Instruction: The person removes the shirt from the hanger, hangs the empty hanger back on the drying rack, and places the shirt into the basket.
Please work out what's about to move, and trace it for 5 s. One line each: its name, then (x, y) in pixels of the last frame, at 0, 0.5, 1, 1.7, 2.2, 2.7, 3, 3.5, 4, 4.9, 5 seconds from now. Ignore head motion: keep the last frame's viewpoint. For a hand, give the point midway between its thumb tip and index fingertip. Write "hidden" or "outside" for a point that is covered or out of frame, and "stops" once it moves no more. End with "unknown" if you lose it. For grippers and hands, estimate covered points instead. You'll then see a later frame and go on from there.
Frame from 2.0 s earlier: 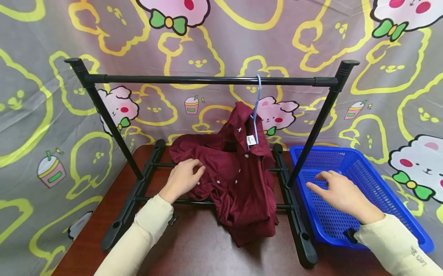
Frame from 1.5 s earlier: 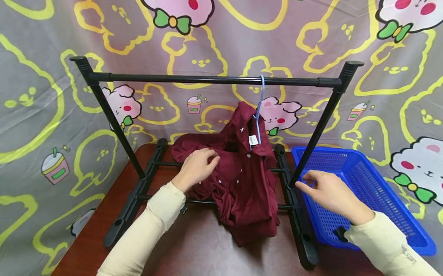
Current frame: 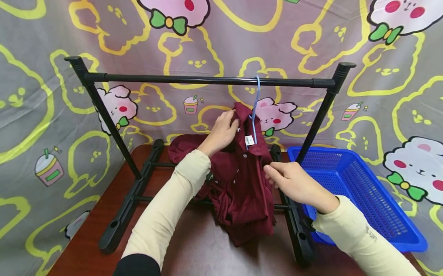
maroon button-up shirt: (233, 176) (233, 176) (234, 176) (237, 177) (239, 177) stops
left hand: (238, 115) (241, 113) (244, 116) (240, 115) (241, 115) (240, 113) (240, 113) (240, 110) (237, 113) (227, 118) (227, 117)
right hand: (265, 176) (259, 179) (262, 178) (271, 176) (273, 174) (277, 171) (279, 171) (282, 169) (283, 172) (292, 170) (292, 170)

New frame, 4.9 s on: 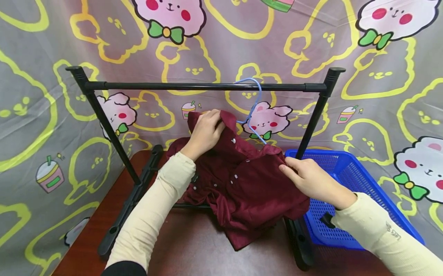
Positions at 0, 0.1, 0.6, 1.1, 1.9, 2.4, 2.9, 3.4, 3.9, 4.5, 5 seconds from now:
maroon button-up shirt: (239, 181) (239, 181) (239, 183) (238, 186) stops
light blue wire hanger: (247, 129) (247, 130) (243, 135) (237, 143) (232, 154) (231, 155) (230, 155) (229, 155) (229, 155) (227, 154) (225, 153)
left hand: (223, 122) (223, 122) (220, 130) (216, 141) (214, 153) (212, 153) (217, 154) (219, 154) (221, 153) (218, 152) (216, 152)
right hand: (286, 172) (287, 172) (286, 172) (286, 171) (281, 173) (281, 174) (280, 174) (280, 175) (277, 174) (273, 173) (269, 164)

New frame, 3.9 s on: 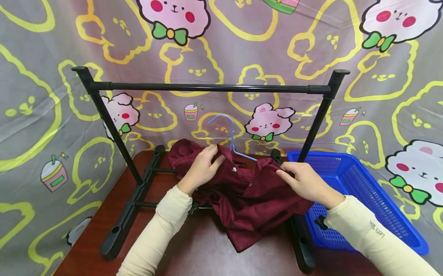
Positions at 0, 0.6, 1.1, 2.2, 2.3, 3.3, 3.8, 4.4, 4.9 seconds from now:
light blue wire hanger: (232, 156) (230, 155) (229, 154) (225, 153) (224, 153) (228, 154) (226, 154) (223, 152) (224, 152)
left hand: (224, 154) (221, 153) (219, 153) (216, 149) (214, 150) (218, 151) (217, 151) (212, 150) (212, 148)
right hand: (281, 176) (277, 175) (272, 165) (280, 170) (282, 170) (271, 174) (277, 177) stops

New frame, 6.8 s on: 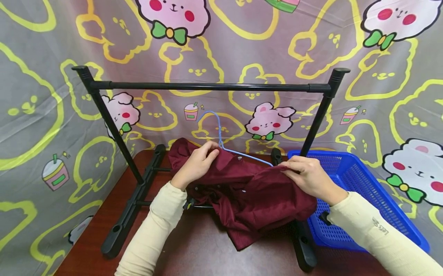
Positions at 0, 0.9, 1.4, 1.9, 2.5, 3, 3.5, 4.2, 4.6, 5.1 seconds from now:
light blue wire hanger: (222, 153) (220, 153) (215, 152) (213, 150) (210, 149) (209, 151) (209, 150) (208, 148) (202, 146) (209, 151)
left hand: (218, 149) (221, 151) (214, 148) (213, 147) (210, 145) (212, 147) (210, 148) (209, 145) (203, 143) (211, 148)
right hand: (279, 170) (280, 172) (285, 179) (289, 181) (286, 177) (291, 176) (291, 172) (288, 171) (292, 173) (287, 166)

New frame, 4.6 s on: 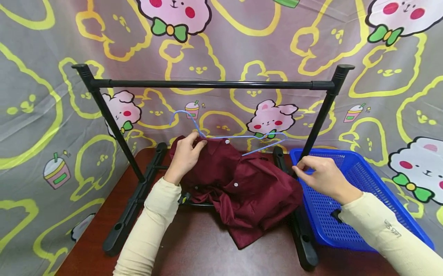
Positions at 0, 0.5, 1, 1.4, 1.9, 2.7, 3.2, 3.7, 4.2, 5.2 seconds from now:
light blue wire hanger: (203, 144) (210, 150) (217, 153) (223, 155) (227, 156) (234, 156) (238, 155) (243, 154) (247, 153) (256, 152)
left hand: (204, 141) (211, 146) (217, 149) (224, 151) (228, 151) (223, 152) (218, 154) (215, 157) (212, 158) (206, 159)
right hand: (294, 172) (288, 165) (281, 163) (277, 170) (278, 173) (287, 170) (290, 170) (294, 169) (298, 170) (308, 169)

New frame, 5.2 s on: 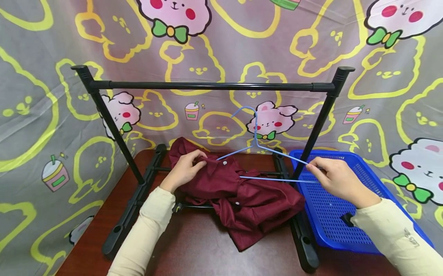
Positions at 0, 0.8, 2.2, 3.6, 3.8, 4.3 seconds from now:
light blue wire hanger: (256, 153) (261, 149) (263, 143) (243, 135) (239, 133) (233, 128)
left hand: (206, 161) (204, 161) (210, 174) (216, 133) (215, 130) (211, 122)
right hand: (309, 171) (314, 169) (315, 164) (296, 159) (293, 157) (285, 154)

